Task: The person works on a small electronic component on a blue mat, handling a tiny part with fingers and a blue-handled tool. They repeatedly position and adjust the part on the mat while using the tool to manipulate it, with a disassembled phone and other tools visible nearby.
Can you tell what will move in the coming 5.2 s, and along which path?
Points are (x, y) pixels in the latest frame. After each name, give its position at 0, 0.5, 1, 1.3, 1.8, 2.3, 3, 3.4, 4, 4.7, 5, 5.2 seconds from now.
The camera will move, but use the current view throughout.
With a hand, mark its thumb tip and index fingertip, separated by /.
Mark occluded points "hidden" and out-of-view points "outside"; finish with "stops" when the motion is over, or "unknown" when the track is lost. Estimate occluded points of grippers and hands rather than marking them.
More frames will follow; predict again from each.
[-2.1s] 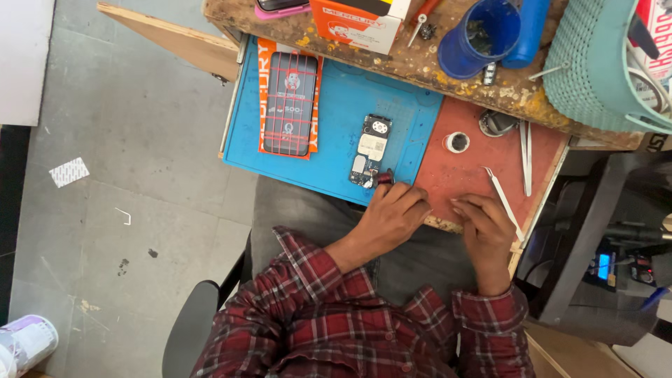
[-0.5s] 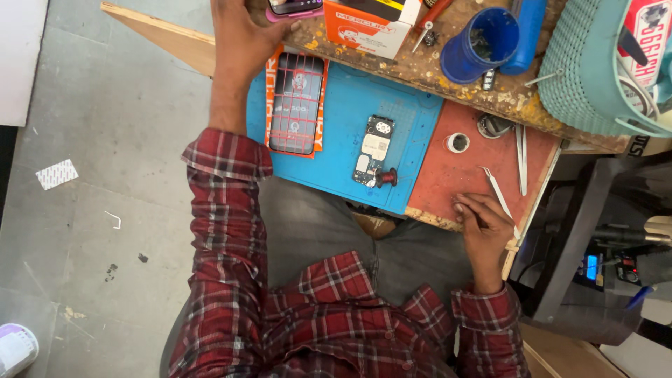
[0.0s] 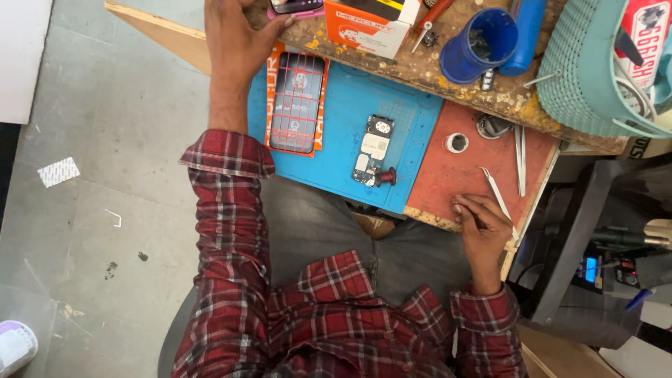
tiny metal electronic component: hidden hidden hidden hidden hidden (468, 220) (469, 220) (471, 221) (479, 225) (491, 225) stops
left hand: (290, 20)/outside (283, 25)/outside (286, 30)/outside (272, 69)/(237, 38) (451, 223)/(460, 197) (455, 220)/(460, 215) (457, 221)/(465, 217) (458, 219)/(465, 216) (455, 220)/(461, 219) (454, 217)/(459, 211) (457, 209)/(461, 185) (455, 213)/(461, 179)
right hand: (459, 204)/(458, 196) (459, 208)/(457, 200) (458, 211)/(456, 202) (458, 212)/(457, 204) (466, 220)/(465, 213) (477, 219)/(479, 214) (472, 221)/(480, 216) (470, 224)/(480, 214) (475, 221)/(485, 217) (488, 221)/(495, 217) (486, 222)/(493, 217) (483, 221)/(491, 217)

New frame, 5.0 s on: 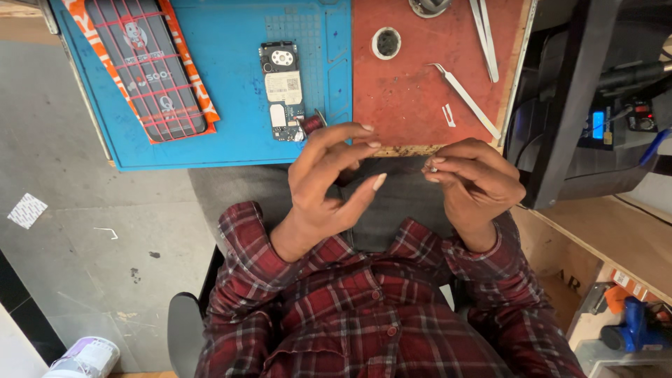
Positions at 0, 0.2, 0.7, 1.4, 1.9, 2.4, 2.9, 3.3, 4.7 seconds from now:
tiny metal electronic component: (434, 169) (431, 170) (423, 183) (428, 190) (430, 191) (431, 191) (432, 193) (435, 191) (384, 133)
left hand: (380, 174)/(370, 146) (381, 177)/(371, 134) (402, 187)/(407, 183) (402, 192)/(407, 189) (399, 190)/(402, 188) (397, 198)/(399, 181) (401, 197)/(402, 192) (390, 194)/(394, 183) (296, 141)/(290, 129)
right hand: (429, 165)/(436, 157) (425, 165)/(433, 158) (415, 179)/(428, 168) (418, 185)/(432, 175) (423, 184)/(435, 174) (422, 182)/(435, 174) (425, 182)/(437, 173) (427, 182)/(438, 174) (404, 141)/(407, 117)

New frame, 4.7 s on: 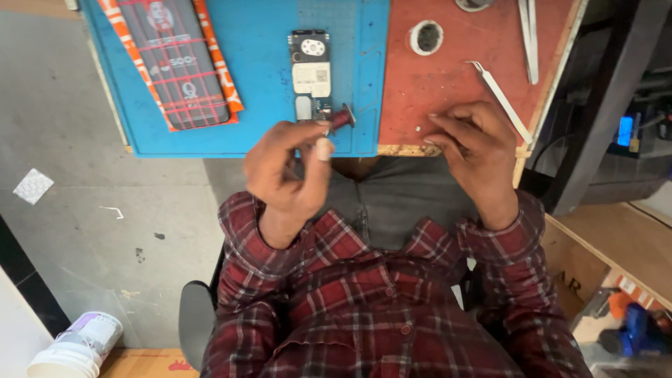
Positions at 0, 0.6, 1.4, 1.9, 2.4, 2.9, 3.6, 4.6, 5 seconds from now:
small spool of copper wire: (340, 119) (299, 130) (238, 147) (124, 161) (9, 189) (242, 168) (362, 200) hidden hidden
left hand: (323, 134)/(319, 121) (327, 153)/(321, 125) (254, 154)/(242, 121) (142, 170)/(112, 137) (26, 192)/outside (240, 157)/(246, 146) (410, 206)/(417, 181) (287, 80)/(285, 75) (248, 51)/(233, 13)
right hand: (428, 138)/(434, 113) (336, 153)/(303, 117) (380, 222)/(372, 214) (424, 217)/(419, 205) (597, 175)/(606, 167) (590, 168)/(584, 148) (429, 198)/(435, 175) (478, 185)/(481, 185) (476, 194)/(479, 192)

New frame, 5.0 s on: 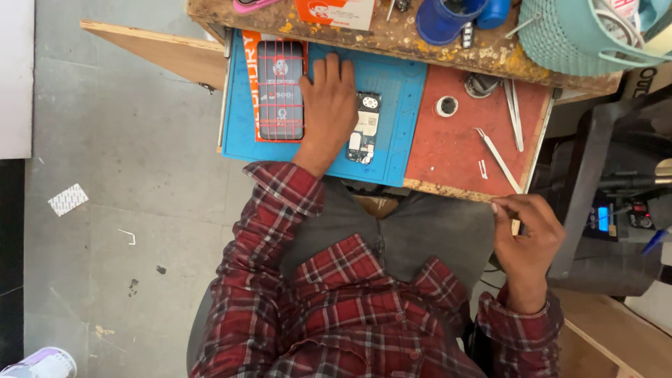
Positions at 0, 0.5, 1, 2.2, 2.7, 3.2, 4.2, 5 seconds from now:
thin strand of copper wire: hidden hidden (425, 194) (422, 188) (428, 199) (428, 214) hidden (432, 219)
left hand: (346, 88)/(347, 63) (434, 209)/(434, 193) (410, 176)/(415, 168) (401, 172)/(403, 163) (397, 185)/(400, 190) (420, 212)/(419, 208) (265, 28)/outside (420, 219)/(423, 217)
right hand: (496, 204)/(499, 201) (442, 210)/(445, 202) (433, 214)/(435, 210) (440, 211)/(441, 205) (453, 210)/(455, 203) (437, 216)/(438, 210) (422, 226)/(424, 221) (440, 224)/(442, 216)

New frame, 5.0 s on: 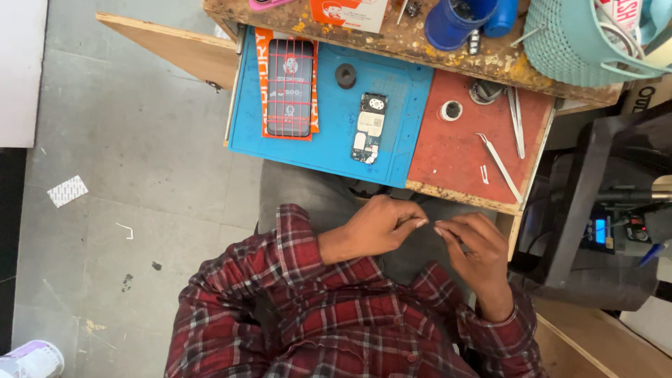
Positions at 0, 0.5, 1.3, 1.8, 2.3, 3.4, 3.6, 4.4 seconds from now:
thin strand of copper wire: (432, 224) (437, 225) (441, 227) (441, 225) (440, 234) hidden hidden hidden
left hand: (420, 223)/(422, 221) (427, 227)/(429, 220) (430, 229)/(436, 222) (430, 227)/(435, 223) (432, 236)/(437, 228) (439, 243)/(443, 210) (438, 246)/(447, 227) (425, 244)/(433, 236)

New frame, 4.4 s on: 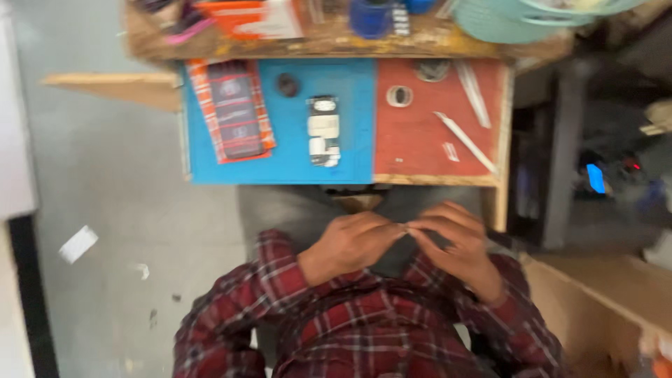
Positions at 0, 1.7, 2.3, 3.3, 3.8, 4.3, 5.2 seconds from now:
blue-handled soldering iron: hidden hidden (440, 171) (428, 155) (429, 155) (428, 154) (422, 155)
left hand: (394, 238)/(398, 229) (343, 164)/(341, 160) (370, 149)/(367, 145) (371, 144)/(368, 140) stops

